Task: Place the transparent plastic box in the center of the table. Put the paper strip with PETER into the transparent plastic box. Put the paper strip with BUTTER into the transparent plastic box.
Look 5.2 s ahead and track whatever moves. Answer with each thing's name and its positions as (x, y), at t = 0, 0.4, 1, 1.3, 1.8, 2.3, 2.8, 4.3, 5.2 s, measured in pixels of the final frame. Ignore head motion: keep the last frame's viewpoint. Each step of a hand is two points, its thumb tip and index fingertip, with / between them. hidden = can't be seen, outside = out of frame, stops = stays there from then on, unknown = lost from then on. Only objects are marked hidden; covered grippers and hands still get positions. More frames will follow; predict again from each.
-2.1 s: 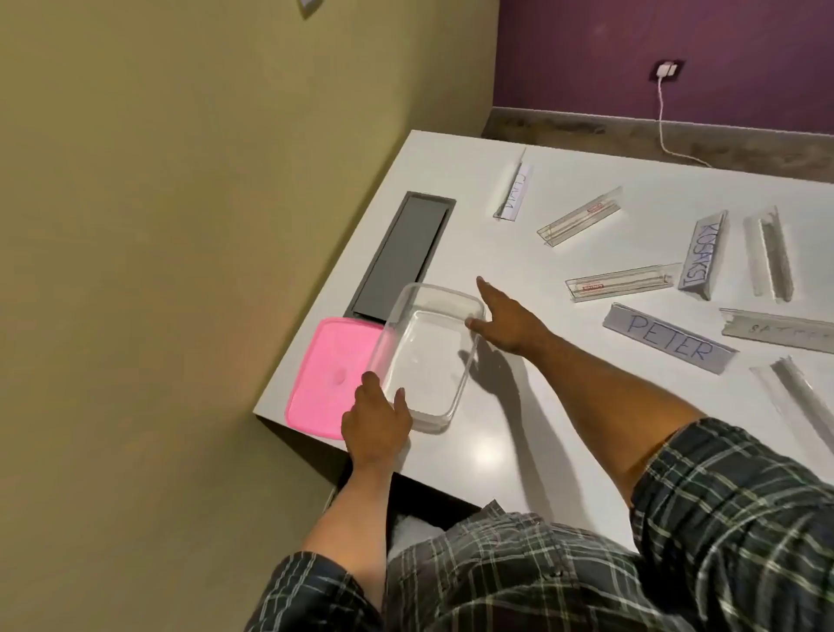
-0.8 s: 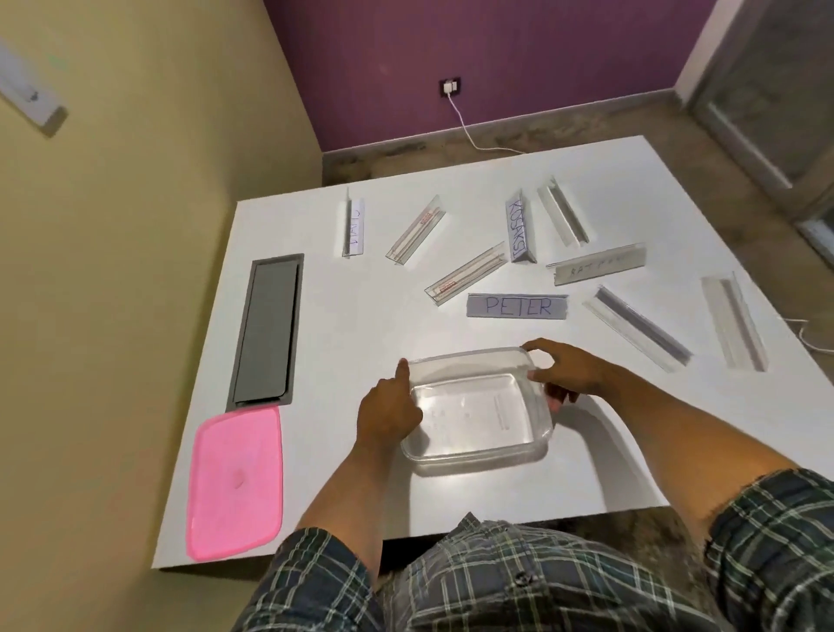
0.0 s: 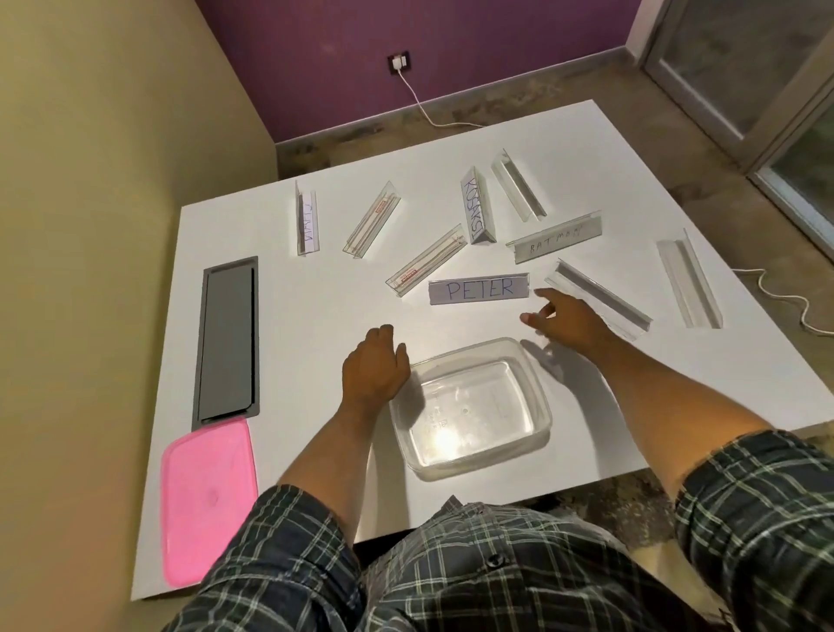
PETER name strip: (478, 289) (478, 289) (477, 288) (476, 290) (473, 294) (458, 352) (463, 382) (467, 389) (467, 389)
left hand: (400, 345)/(389, 328) (428, 321)/(412, 283) (445, 300)/(422, 276) (445, 298)/(426, 279) (426, 308)/(415, 300) (408, 380)/(403, 360) (419, 391)/(416, 387) (488, 317)/(485, 289) (581, 284)/(566, 251)
right hand: (522, 313)/(536, 291) (515, 295)/(543, 266) (508, 291)/(527, 268) (515, 297)/(524, 276) (515, 309)/(516, 273) (508, 361)/(500, 321) (517, 379)/(509, 363) (551, 300)/(556, 297) (644, 301)/(641, 321)

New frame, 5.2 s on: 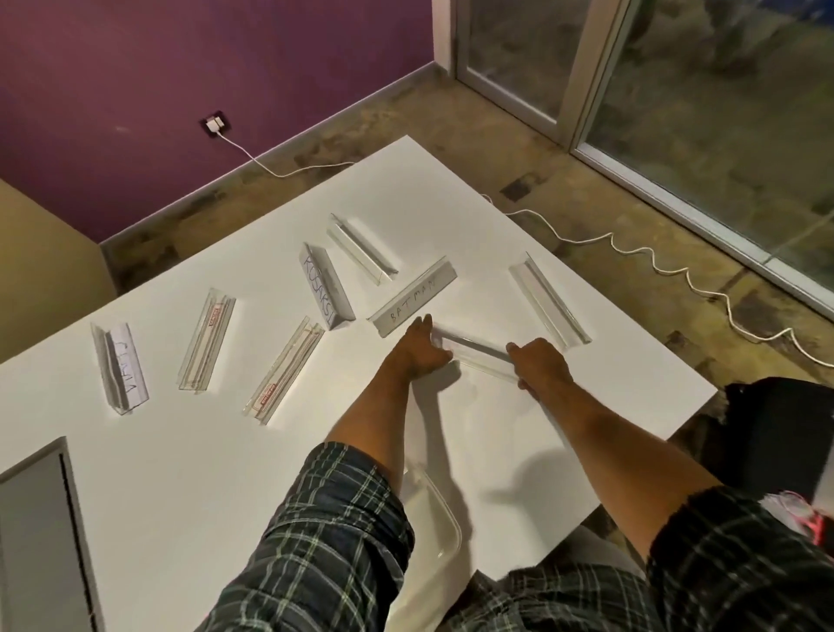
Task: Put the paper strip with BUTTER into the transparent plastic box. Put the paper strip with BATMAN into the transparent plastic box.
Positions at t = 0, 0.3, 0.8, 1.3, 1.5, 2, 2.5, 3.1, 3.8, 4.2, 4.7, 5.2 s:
BUTTER name strip: (474, 352) (465, 342) (407, 364) (318, 423) (290, 446) (321, 528) (349, 541) (388, 544) (387, 556) (397, 547) stops
left hand: (447, 352)/(423, 316) (417, 339)/(403, 326) (345, 380)/(336, 373) (273, 456)/(256, 430) (277, 477)/(279, 454) (296, 540)/(312, 540) (326, 545)/(337, 541) (322, 601)/(315, 583) (322, 605)/(313, 606) (348, 469)/(333, 493) (378, 380)/(345, 347) (395, 328)/(351, 311)
right hand: (513, 346)/(519, 363) (505, 355)/(516, 345) (459, 366)/(453, 354) (376, 435)/(374, 419) (345, 492)/(345, 471) (345, 491)/(337, 454) (391, 553)/(362, 499) (428, 537)/(414, 514) (405, 532)/(399, 513) (377, 438)/(384, 435) (452, 338)/(466, 293) (451, 298)/(456, 249)

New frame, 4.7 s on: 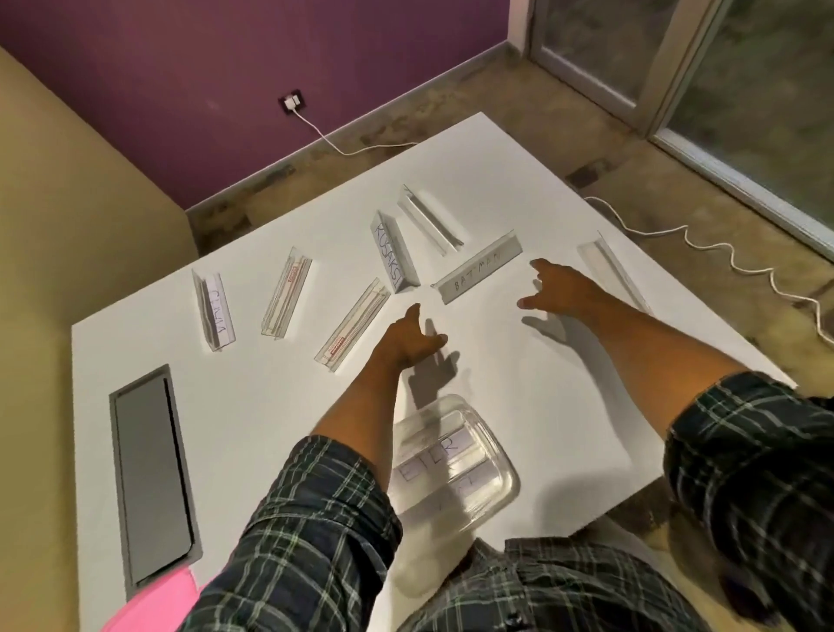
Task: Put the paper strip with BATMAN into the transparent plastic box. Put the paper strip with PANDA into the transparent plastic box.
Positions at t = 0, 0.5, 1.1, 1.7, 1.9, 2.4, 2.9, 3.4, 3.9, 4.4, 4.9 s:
BATMAN name strip: (478, 268) (479, 265) (472, 291) (426, 341) (409, 369) (412, 445) (418, 453) (423, 452) (430, 444) stops
left hand: (445, 337)/(414, 306) (462, 292)/(420, 275) (441, 297)/(421, 286) (373, 385)/(367, 360) (350, 420)/(339, 399) (347, 504)/(338, 491) (340, 493)/(348, 484) (353, 482)/(359, 485) (402, 463)/(389, 463) (556, 362)/(547, 368) (650, 323)/(628, 314)
right hand: (518, 306)/(534, 265) (517, 270)/(526, 224) (509, 292)/(510, 262) (473, 350)/(465, 306) (460, 388)/(456, 346) (461, 463)/(450, 418) (468, 443)/(471, 432) (467, 424)/(466, 437) (453, 419)/(464, 416) (624, 340)/(620, 346) (674, 312)/(664, 329)

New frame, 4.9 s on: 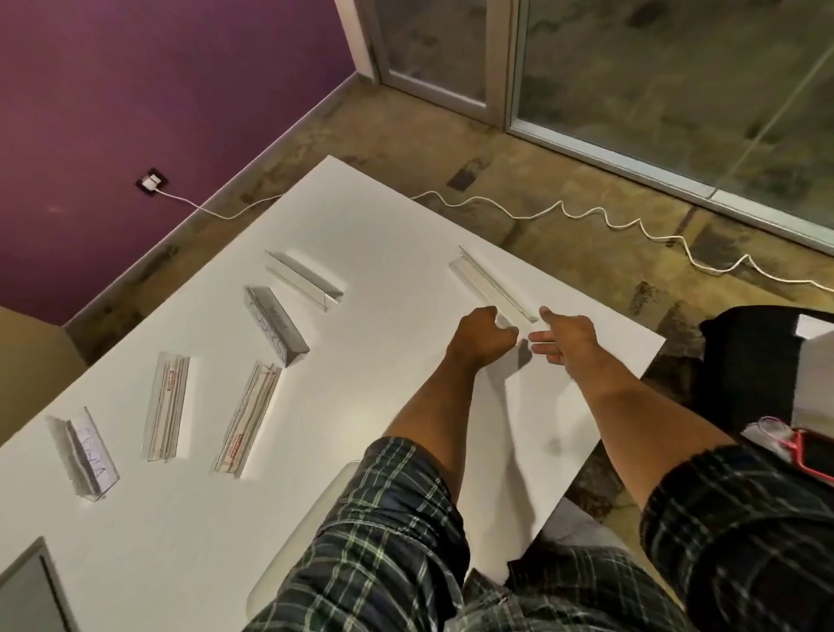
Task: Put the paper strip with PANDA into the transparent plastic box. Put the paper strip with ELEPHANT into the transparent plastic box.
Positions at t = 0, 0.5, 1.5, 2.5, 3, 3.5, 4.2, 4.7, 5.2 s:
PANDA name strip: (493, 288) (488, 283) (372, 347) (342, 555) (372, 577) (386, 580) (384, 589) stops
left hand: (518, 330)/(502, 323) (522, 323)/(515, 316) (383, 394)/(358, 364) (280, 619)/(306, 579) outside/(334, 609) outside/(326, 614) (271, 551)/(261, 574) (206, 502)/(182, 491) (213, 473)/(219, 468)
right hand: (542, 307)/(539, 326) (523, 312)/(526, 315) (396, 410)/(395, 390) (383, 556)/(341, 521) (408, 557)/(372, 534) (415, 545)/(394, 529) (298, 551)/(334, 520) (248, 450)/(262, 386) (239, 419)/(254, 357)

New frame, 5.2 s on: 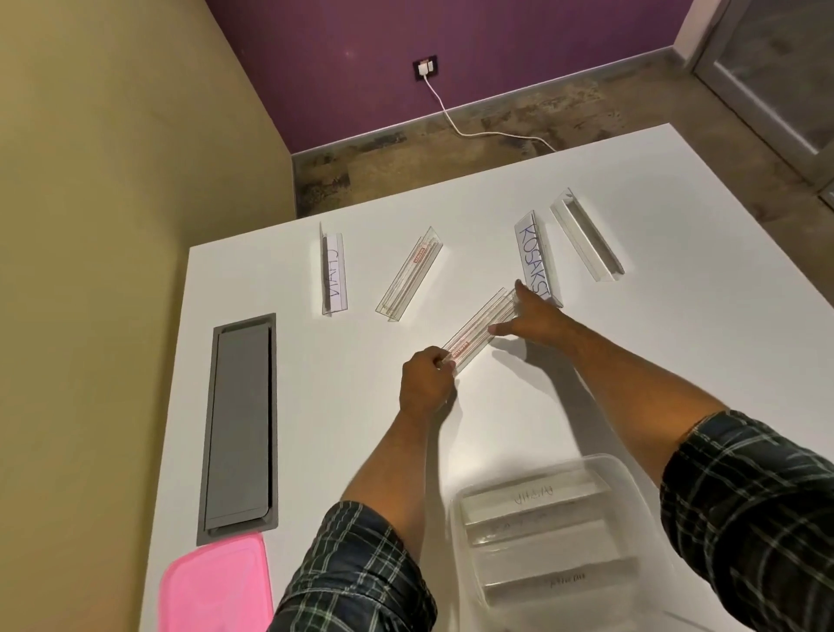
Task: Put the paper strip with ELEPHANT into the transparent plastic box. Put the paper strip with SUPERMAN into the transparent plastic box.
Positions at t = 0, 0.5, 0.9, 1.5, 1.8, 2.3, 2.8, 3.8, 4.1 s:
ELEPHANT name strip: (477, 331) (470, 364) (476, 415) (531, 466) (550, 489) (549, 507) (542, 511) (541, 520) (541, 520)
left hand: (448, 363)/(449, 362) (409, 390)/(419, 377) (406, 431)/(418, 432) (446, 476)/(457, 489) (519, 492)/(486, 500) (513, 555)/(484, 506) (466, 526)/(469, 520) (412, 405)/(404, 387) (383, 343)/(366, 326)
right hand: (489, 332)/(520, 284) (518, 363)/(502, 314) (545, 439)/(521, 389) (623, 498)/(600, 450) (641, 520)/(618, 474) (624, 524)/(605, 481) (623, 506)/(606, 488) (500, 403)/(483, 360) (457, 312)/(456, 253)

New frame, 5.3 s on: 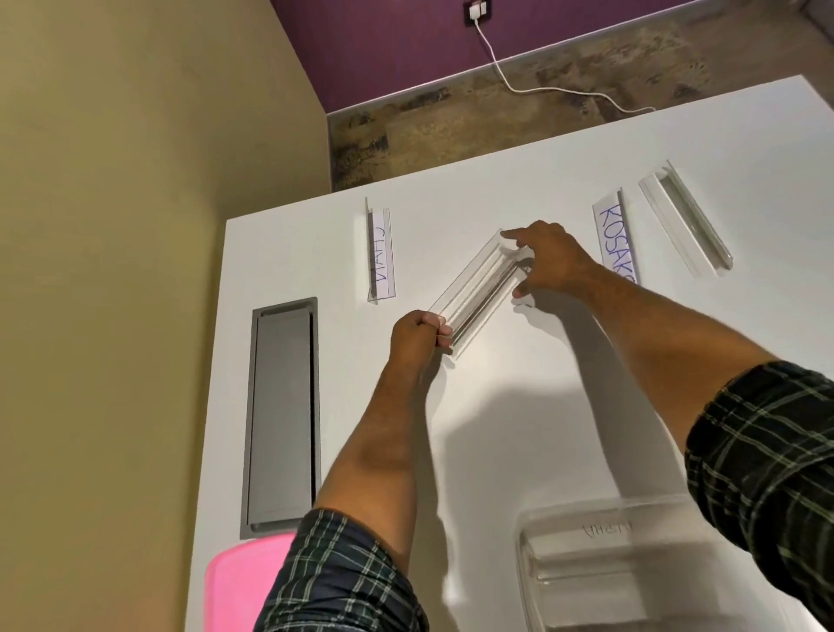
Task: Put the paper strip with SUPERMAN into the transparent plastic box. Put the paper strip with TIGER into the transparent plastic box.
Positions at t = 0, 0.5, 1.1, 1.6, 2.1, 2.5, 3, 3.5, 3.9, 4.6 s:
SUPERMAN name strip: (480, 295) (528, 399) (639, 544) (641, 604) (621, 602) (622, 613) stops
CLAVIA name strip with purple lettering: (380, 251) (380, 251) (380, 251) (380, 251) (380, 251) (380, 251) (380, 251) (380, 251) (378, 251) (402, 292)
left hand: (433, 326)/(444, 323) (452, 426)/(469, 417) (597, 602)/(571, 567) outside/(562, 612) (551, 617)/(559, 605) (579, 623)/(558, 611) (424, 416)/(416, 397) (370, 352)/(356, 312) (367, 327)/(373, 292) (391, 347)/(385, 284)
right hand: (515, 298)/(509, 236) (601, 405)/(582, 350) (739, 598)/(720, 530) outside/(742, 605) outside/(732, 627) outside/(684, 588) (487, 478)/(496, 474) (387, 318)/(393, 304) (371, 279)/(378, 293) (464, 289)/(449, 294)

